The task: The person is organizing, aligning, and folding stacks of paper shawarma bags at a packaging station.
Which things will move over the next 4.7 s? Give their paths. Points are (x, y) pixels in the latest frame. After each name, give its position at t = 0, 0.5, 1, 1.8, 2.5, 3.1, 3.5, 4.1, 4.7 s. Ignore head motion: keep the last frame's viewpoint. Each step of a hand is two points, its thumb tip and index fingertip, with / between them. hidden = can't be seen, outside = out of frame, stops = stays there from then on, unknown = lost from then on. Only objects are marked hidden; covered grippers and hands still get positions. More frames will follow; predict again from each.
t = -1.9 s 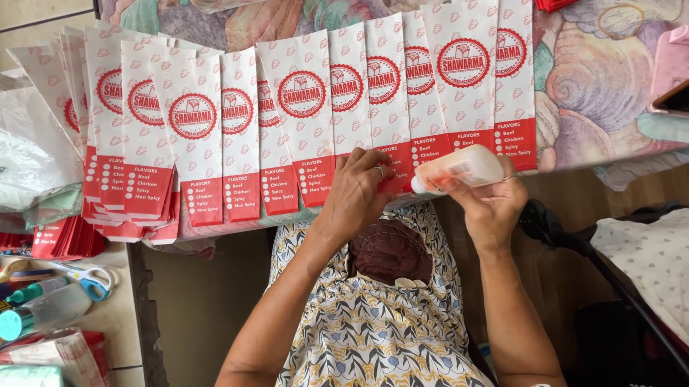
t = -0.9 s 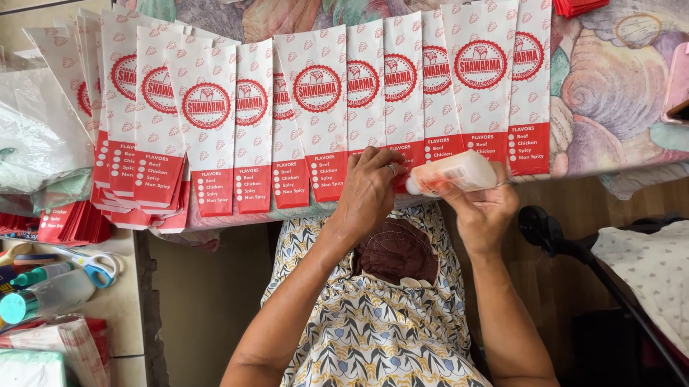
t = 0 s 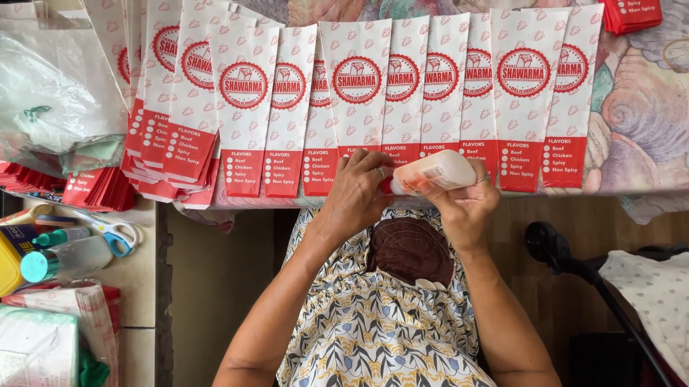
white glue bottle with red tip: (434, 174) (466, 176) (480, 179) (387, 172) (392, 174) (403, 169) (340, 175) (362, 177) (396, 171)
left hand: (391, 200)/(394, 177) (390, 186)/(394, 177) (381, 175)/(395, 179) (352, 203)/(351, 178) (336, 181)/(354, 180) (315, 187)/(314, 183) (312, 210)/(309, 183) (312, 194)/(313, 185) (277, 179)/(289, 175)
right hand: (421, 184)/(444, 168) (452, 183)/(478, 170) (469, 184)/(499, 172) (378, 184)/(399, 165) (383, 183)/(403, 165) (395, 176)/(419, 157) (334, 186)/(346, 166) (352, 188)/(372, 168) (392, 177)/(417, 155)

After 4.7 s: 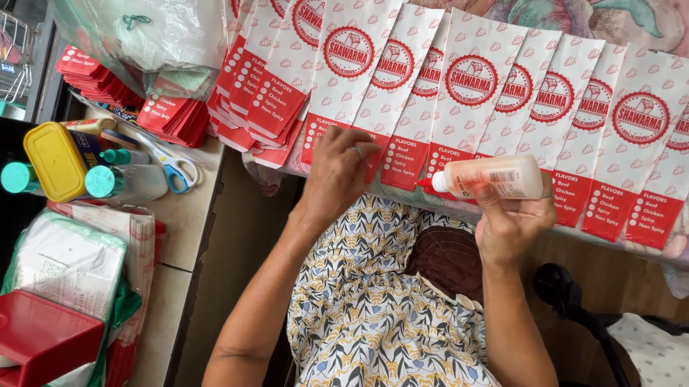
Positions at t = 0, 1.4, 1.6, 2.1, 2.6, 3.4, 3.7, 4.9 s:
white glue bottle with red tip: (489, 178) (394, 157) (428, 167) (380, 147) (360, 143) (365, 147) (422, 137) outside
red and white shawarma paper bag: (673, 159) (673, 159) (673, 159) hidden hidden hidden hidden outside
left hand: (365, 155)/(378, 153) (342, 166)/(357, 158) (340, 164)/(357, 158) (314, 166)/(317, 150) (309, 174)/(316, 151) (299, 160)/(315, 150) (303, 156)/(322, 147) (660, 240)/(680, 231)
right hand: (482, 184)/(517, 169) (381, 167)/(401, 148) (421, 176)/(443, 159) (370, 158)/(391, 139) (351, 154)/(368, 132) (354, 157)/(373, 137) (420, 144)/(439, 132) (688, 251)/outside

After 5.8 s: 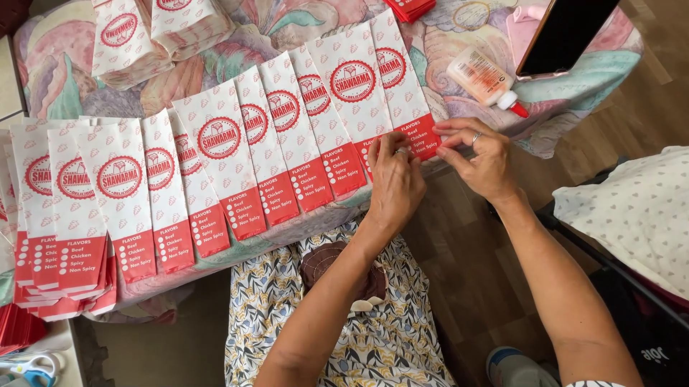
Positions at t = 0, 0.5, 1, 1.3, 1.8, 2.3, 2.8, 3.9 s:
left hand: (417, 159)/(413, 159) (408, 159)/(405, 144) (418, 158)/(408, 141) (412, 157)/(407, 140) (420, 161)/(411, 141) (404, 175)/(411, 157) (377, 185)/(377, 179) (372, 178)/(368, 168)
right hand: (434, 147)/(442, 146) (435, 135)/(448, 133) (442, 134)/(445, 133) (434, 135)/(446, 132) (437, 137)/(446, 133) (460, 135)/(454, 126) (390, 176)/(386, 169) (394, 156)/(402, 161)

